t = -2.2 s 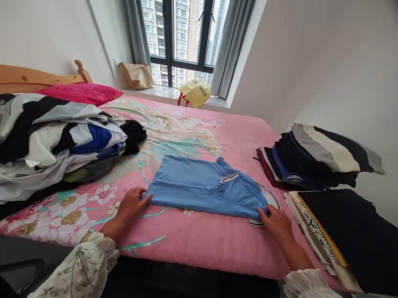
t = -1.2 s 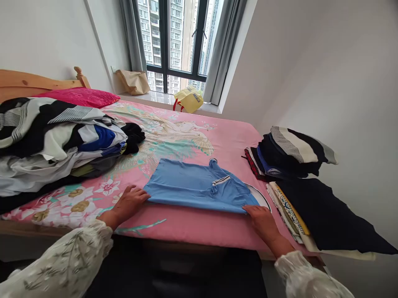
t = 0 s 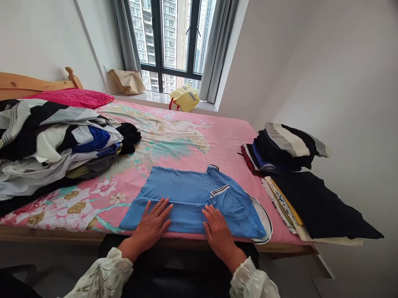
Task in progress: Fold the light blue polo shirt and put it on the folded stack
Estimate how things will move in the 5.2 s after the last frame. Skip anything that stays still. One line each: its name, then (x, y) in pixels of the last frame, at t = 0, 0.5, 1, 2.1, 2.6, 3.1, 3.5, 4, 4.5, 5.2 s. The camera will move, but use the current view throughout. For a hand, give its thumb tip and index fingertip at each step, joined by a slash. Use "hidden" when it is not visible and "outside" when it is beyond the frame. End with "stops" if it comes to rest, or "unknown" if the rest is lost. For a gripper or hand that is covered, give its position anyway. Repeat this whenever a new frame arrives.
light blue polo shirt: (193, 203) (189, 201) (188, 202) (186, 202) (184, 199) (187, 204) (187, 202) (186, 202) (187, 201) (189, 210)
left hand: (165, 220)/(170, 206) (210, 227)/(221, 223) (216, 219)/(214, 199) (227, 220)/(229, 202) (232, 218)/(230, 196) (172, 171)/(177, 168) (160, 171)/(163, 170) (157, 169)/(161, 170) (154, 167)/(158, 170) (137, 196)/(146, 195)
right hand: (211, 220)/(206, 209) (230, 194)/(232, 189) (233, 191)/(232, 191) (232, 177)/(232, 176) unknown

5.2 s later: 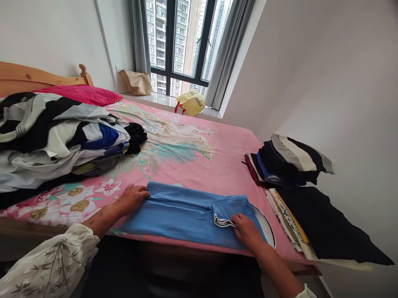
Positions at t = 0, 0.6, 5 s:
left hand: (142, 197)/(150, 197) (151, 206)/(154, 199) (138, 225)/(129, 229)
right hand: (238, 228)/(231, 225) (235, 229)/(230, 224) (257, 252)/(264, 259)

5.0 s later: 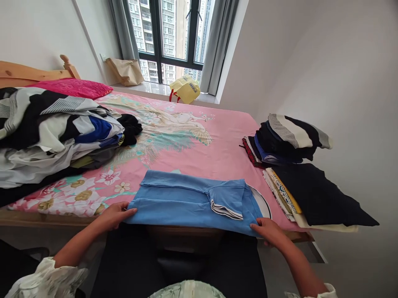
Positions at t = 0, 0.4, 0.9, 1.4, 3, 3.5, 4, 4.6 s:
light blue polo shirt: (196, 203) (195, 204) (194, 200) (188, 200) (194, 197) (196, 198) (189, 198) (186, 198)
left hand: (138, 209)/(131, 214) (141, 201)/(137, 200) (164, 209)/(166, 197) (210, 206)/(221, 201) (237, 165)/(233, 171) (237, 166)/(232, 172) (227, 208)/(228, 196) (218, 203)/(222, 194)
right hand: (251, 224)/(258, 230) (250, 219)/(252, 222) (238, 218)/(233, 210) (246, 193)/(246, 191) (240, 186)/(237, 183) (227, 192)/(226, 184) (232, 208)/(232, 195) (244, 181)/(244, 182)

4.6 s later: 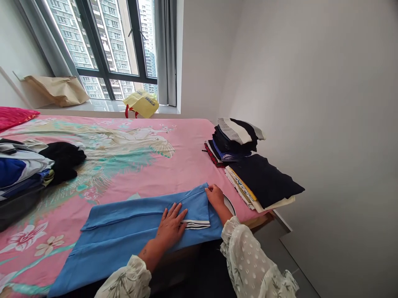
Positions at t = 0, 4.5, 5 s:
light blue polo shirt: (146, 230) (192, 218) (194, 216)
left hand: (183, 222)/(187, 210) (170, 205)/(164, 193) (197, 217)/(195, 200)

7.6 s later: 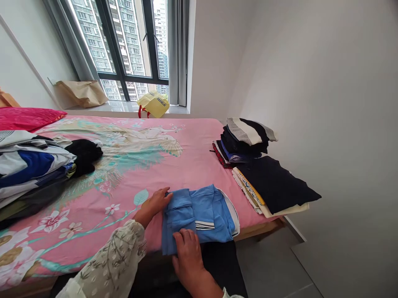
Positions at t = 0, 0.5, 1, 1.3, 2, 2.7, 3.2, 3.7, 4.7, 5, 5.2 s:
light blue polo shirt: (198, 218) (200, 218) (200, 215) (198, 214) (198, 212) (197, 213) (198, 214) (197, 217) (191, 221) (186, 212) (168, 166)
left hand: (171, 194)/(171, 190) (201, 176)/(197, 182) (206, 216)/(209, 200) (219, 217)/(221, 202) (220, 217)/(221, 204) (219, 215)/(220, 200) (216, 206)/(213, 192) (173, 231)/(169, 217) (173, 246)/(174, 230) (155, 216)/(162, 211) (139, 165)/(146, 164)
right hand: (176, 256)/(174, 237) (213, 228)/(211, 222) (244, 229)/(244, 225) (234, 213)/(234, 207) (227, 200)/(228, 208) (228, 202)/(227, 205) (225, 200)/(224, 205) (227, 199)/(227, 207) (181, 204)/(178, 199) (183, 184)/(181, 181) (183, 152)/(181, 149)

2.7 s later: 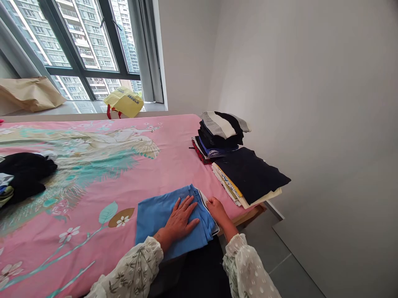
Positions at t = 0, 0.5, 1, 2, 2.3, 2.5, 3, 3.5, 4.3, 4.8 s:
light blue polo shirt: (174, 221) (176, 222) (174, 226) (167, 232) (156, 226) (126, 177) (128, 220) (124, 245) (129, 241) (128, 242)
left hand: (196, 219)/(197, 202) (195, 209)/(191, 194) (145, 249)/(141, 233) (145, 267)/(147, 247) (116, 239)/(126, 231) (84, 182)/(95, 179) (93, 266)/(117, 243) outside/(98, 285) (102, 223)/(98, 230) (98, 226)/(101, 230)
right hand: (207, 202)/(206, 205) (204, 201)/(204, 205) (206, 199)/(206, 207) (156, 214)/(152, 210) (153, 193)/(150, 190) (146, 158)/(144, 155) (158, 217)/(151, 218) (169, 232)/(160, 229) (154, 198)/(157, 200) (150, 197)/(155, 199)

